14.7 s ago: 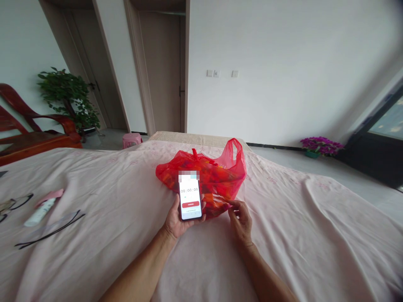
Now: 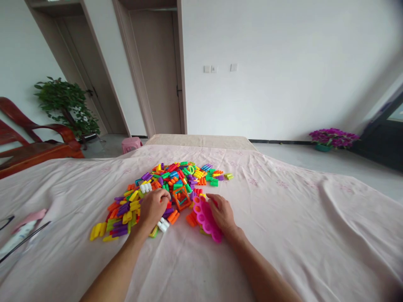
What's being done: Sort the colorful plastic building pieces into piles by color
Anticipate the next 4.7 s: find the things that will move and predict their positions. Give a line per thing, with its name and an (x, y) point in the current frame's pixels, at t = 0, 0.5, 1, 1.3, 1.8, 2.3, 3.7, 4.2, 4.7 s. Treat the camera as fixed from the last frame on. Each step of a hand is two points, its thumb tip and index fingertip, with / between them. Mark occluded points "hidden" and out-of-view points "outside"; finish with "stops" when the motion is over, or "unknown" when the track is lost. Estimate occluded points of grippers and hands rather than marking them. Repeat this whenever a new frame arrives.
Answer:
pink paw-shaped palette: (207, 219) (209, 221) (213, 233) (213, 233) (213, 233) (213, 233) (213, 233) (213, 233) (216, 251)
large orange square frame: (181, 198) (180, 195) (192, 199) (197, 200) (201, 191) (202, 197) (207, 195) (212, 190) (223, 203)
teal square frame: (181, 198) (180, 194) (195, 198) (199, 200) (215, 188) (216, 186) (218, 195) (224, 198) (233, 201)
left hand: (168, 198)/(171, 199) (175, 187)/(176, 186) (187, 190)/(189, 190) (193, 192)/(196, 191) (189, 189)/(191, 189) (197, 193)/(202, 191) (195, 190)/(199, 191) (201, 195)/(199, 186) (203, 227)/(204, 216)
right hand: (210, 201)/(204, 197) (210, 202)/(205, 200) (202, 203)/(197, 196) (200, 209)/(196, 192) (216, 195)/(213, 186) (210, 199)/(210, 186) (212, 192)/(208, 188) (216, 189)/(214, 194) (217, 197)/(213, 194)

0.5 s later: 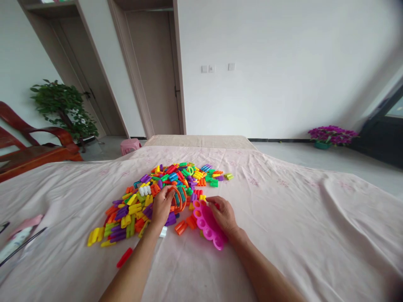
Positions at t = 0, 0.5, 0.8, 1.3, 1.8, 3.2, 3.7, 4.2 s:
pink paw-shaped palette: (208, 225) (212, 239) (212, 239) (212, 239) (212, 239) (212, 239) (212, 239) (216, 258)
large orange square frame: (178, 199) (190, 203) (194, 205) (199, 195) (200, 202) (206, 198) (211, 193) (223, 207)
teal square frame: (178, 198) (193, 202) (197, 204) (214, 190) (214, 188) (218, 197) (223, 200) (232, 204)
left hand: (174, 190)/(175, 188) (186, 192)/(188, 191) (192, 194)/(195, 193) (188, 191)/(190, 191) (197, 195)/(201, 192) (194, 192)/(199, 193) (201, 197)/(199, 188) (203, 230)/(204, 219)
right hand: (210, 203)/(205, 202) (202, 205)/(197, 197) (200, 211)/(195, 194) (216, 197)/(212, 187) (210, 201)/(210, 187) (211, 193)/(207, 189) (216, 190)/(214, 196) (217, 199)/(213, 195)

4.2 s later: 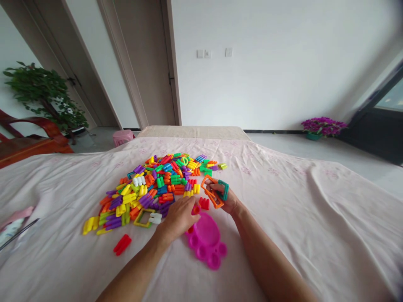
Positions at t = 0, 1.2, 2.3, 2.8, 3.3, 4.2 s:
pink paw-shaped palette: (205, 238) (188, 197) hidden (77, 208) (81, 204) (74, 213)
yellow square frame: (145, 217) (145, 217) (141, 217) (147, 211) (185, 184) (206, 187)
large orange square frame: (213, 192) (191, 189) hidden (70, 206) (73, 204) (178, 185)
teal square frame: (223, 190) (197, 191) hidden (72, 206) (74, 206) (167, 175)
left hand: (197, 215)/(198, 205) (196, 194)/(189, 186) unknown
right hand: (210, 187)/(206, 183) (198, 190)/(196, 182) (140, 235)/(142, 219) (149, 210)/(149, 217) (188, 181)/(186, 180) (178, 194)/(178, 183)

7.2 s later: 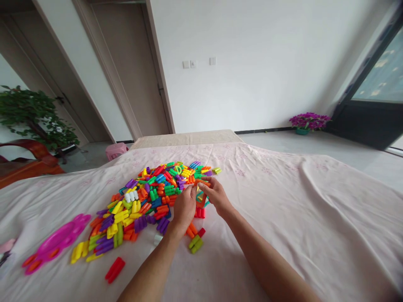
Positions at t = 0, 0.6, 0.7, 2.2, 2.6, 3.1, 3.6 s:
pile of colorful plastic building pieces: (140, 202) (140, 202) (140, 202) (142, 207) (132, 217) (107, 218) (106, 213)
pink paw-shaped palette: (60, 240) (60, 240) (60, 240) (60, 240) (73, 213) (63, 216) (63, 216)
yellow square frame: (200, 195) (200, 195) (200, 195) (200, 195) (200, 195) (200, 195) (148, 209)
large orange square frame: (201, 192) (205, 233) stops
teal square frame: (203, 200) (197, 220) (197, 220) (197, 220) (197, 220) (197, 220) (163, 215)
left hand: (196, 187)/(199, 191) (157, 185)/(162, 185) (152, 185)/(157, 183) (91, 211)/(94, 211) (102, 195)/(112, 192) (169, 286)/(177, 244) (139, 230)/(142, 232)
right hand: (199, 183)/(200, 181) (205, 188)/(205, 183) (203, 190)/(202, 183) (179, 163)/(178, 164) (153, 173)/(153, 171) (186, 199)/(183, 192) (160, 190)/(158, 187)

